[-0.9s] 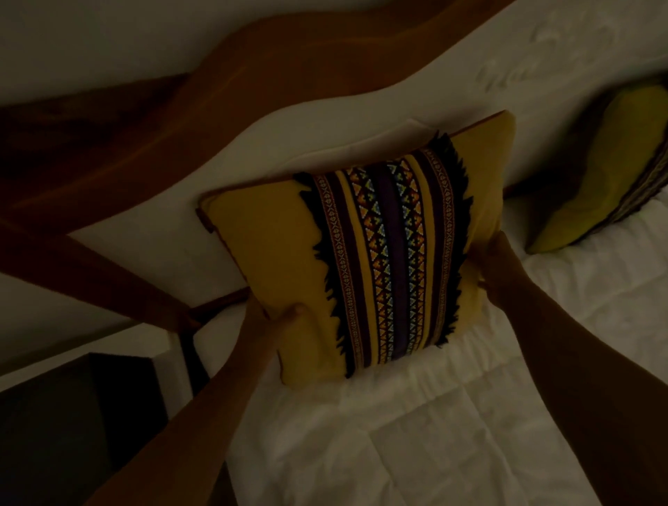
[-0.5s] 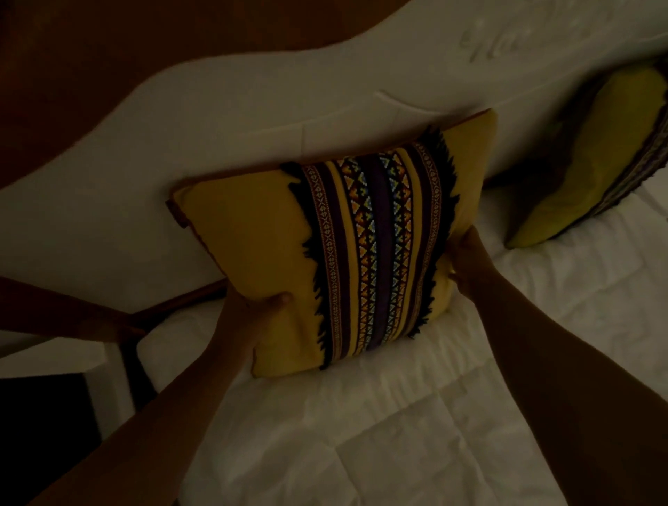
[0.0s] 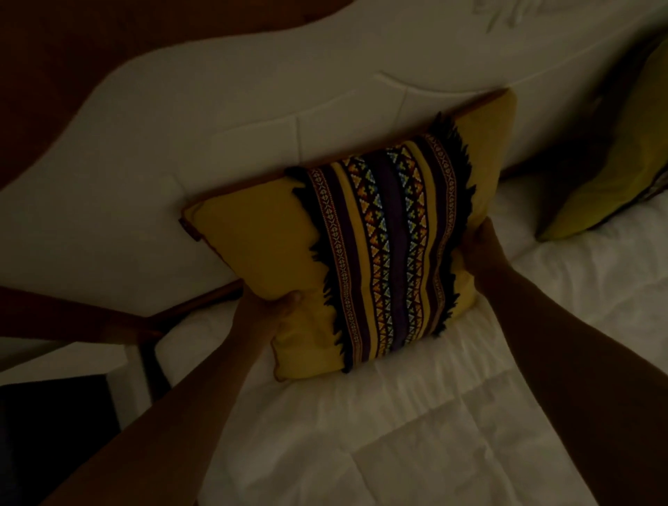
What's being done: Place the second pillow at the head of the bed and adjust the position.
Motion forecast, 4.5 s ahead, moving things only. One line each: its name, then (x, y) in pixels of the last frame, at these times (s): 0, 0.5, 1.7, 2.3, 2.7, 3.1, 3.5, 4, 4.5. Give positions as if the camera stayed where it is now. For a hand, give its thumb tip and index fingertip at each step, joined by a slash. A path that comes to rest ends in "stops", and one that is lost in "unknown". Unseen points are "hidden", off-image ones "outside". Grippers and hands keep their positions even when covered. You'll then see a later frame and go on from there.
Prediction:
yellow pillow with patterned stripe: (360, 250) (360, 254) (366, 263) (366, 263) (366, 263) (366, 263) (366, 263) (366, 253) (366, 248)
left hand: (306, 294)/(274, 267) (300, 319)/(261, 281) outside unknown
right hand: (457, 222)/(469, 213) (438, 276)/(458, 250) outside outside outside outside/(549, 499) (451, 339)/(479, 311) (470, 252)/(492, 231) (451, 240)/(473, 220)

